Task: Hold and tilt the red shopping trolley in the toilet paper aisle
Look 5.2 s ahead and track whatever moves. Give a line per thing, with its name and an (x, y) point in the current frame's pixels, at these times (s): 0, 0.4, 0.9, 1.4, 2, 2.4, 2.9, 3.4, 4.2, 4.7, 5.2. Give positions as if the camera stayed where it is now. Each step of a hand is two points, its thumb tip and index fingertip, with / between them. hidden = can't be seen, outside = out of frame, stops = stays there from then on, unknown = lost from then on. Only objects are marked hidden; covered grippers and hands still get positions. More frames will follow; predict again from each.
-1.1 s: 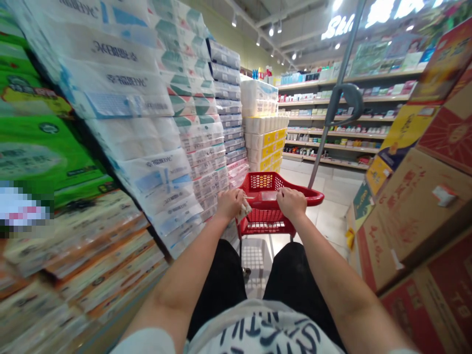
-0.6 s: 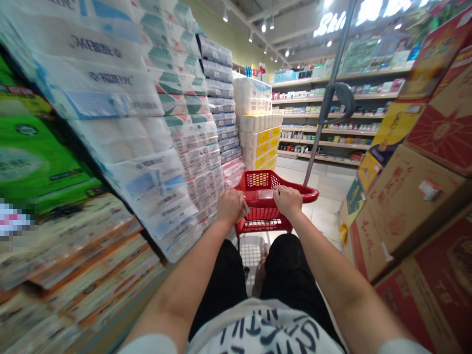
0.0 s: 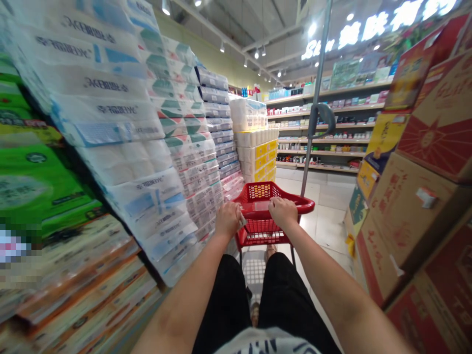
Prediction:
small crumpled whitish cloth: (242, 219) (243, 216) (244, 218) (245, 201) (246, 212) (248, 220) (246, 221) (251, 225) (242, 213) (236, 206) hidden
left hand: (240, 208)/(241, 207) (240, 205)/(240, 206) (240, 210)/(242, 202) (241, 212)/(247, 200) (251, 211)/(251, 205) (246, 204)/(243, 210) (243, 210)/(243, 208) (250, 214)/(249, 208) (242, 216)/(244, 200) (246, 225)/(248, 210) (245, 208)/(243, 211)

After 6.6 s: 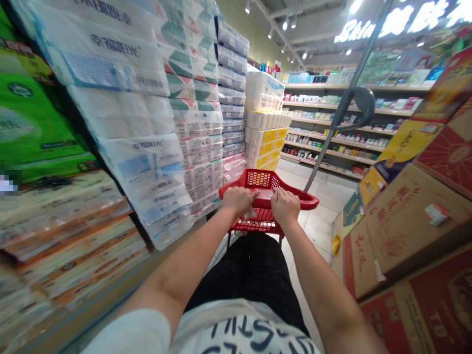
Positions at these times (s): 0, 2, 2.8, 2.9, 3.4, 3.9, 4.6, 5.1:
small crumpled whitish cloth: (249, 212) (236, 210) (234, 215) hidden hidden hidden hidden hidden
left hand: (260, 197)/(248, 199) (238, 192)/(236, 197) (247, 188)/(238, 201) (247, 193)/(241, 199) (254, 200)/(247, 197) (259, 205)/(252, 193) (261, 196)/(248, 199) (260, 203)/(253, 185)

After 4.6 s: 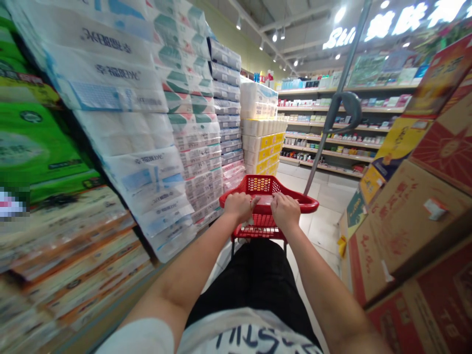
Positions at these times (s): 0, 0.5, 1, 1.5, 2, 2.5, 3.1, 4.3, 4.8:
left hand: (259, 201)/(248, 205) (259, 207)/(252, 190) (257, 203)/(251, 197) (255, 200)/(249, 197) (255, 196)/(245, 201) (255, 198)/(246, 204) (259, 202)/(247, 202) (250, 202)/(241, 205) (248, 201)/(244, 204)

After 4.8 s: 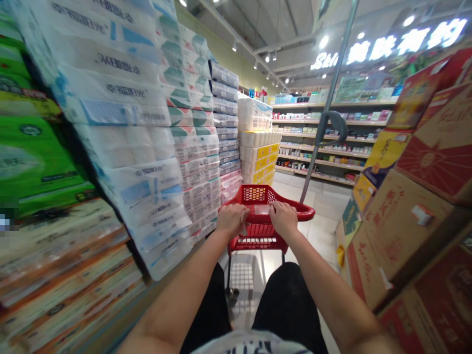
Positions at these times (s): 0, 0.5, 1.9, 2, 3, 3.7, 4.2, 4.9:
small crumpled whitish cloth: (243, 230) (236, 222) hidden hidden hidden hidden hidden hidden
left hand: (250, 211)/(245, 214) (229, 210)/(235, 202) (240, 212)/(239, 218) stops
right hand: (271, 206)/(269, 203) (235, 221)/(233, 213) (244, 211)/(246, 213) (245, 212)/(245, 213) unknown

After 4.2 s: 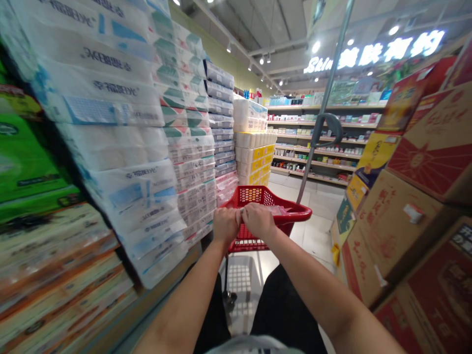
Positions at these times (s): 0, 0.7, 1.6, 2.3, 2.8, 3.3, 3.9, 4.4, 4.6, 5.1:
small crumpled whitish cloth: hidden hidden (244, 214) (246, 209) (248, 210) (248, 210) (250, 206) stops
right hand: (244, 210)/(247, 214) (246, 210)/(247, 210) (247, 211)/(247, 210) (249, 208)/(251, 210) (251, 209)/(252, 210) (252, 210)/(253, 211) (254, 206)/(256, 212) stops

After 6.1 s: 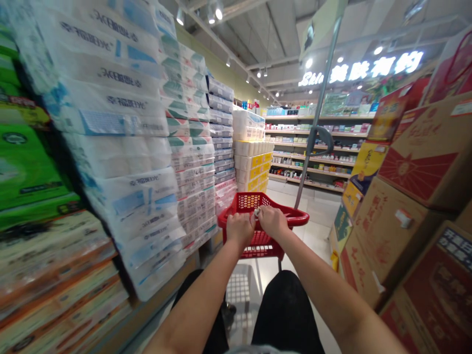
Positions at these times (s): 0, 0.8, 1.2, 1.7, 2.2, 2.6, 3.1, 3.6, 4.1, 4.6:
left hand: (254, 217)/(249, 220) (248, 220)/(245, 223) (241, 220)/(239, 225) stops

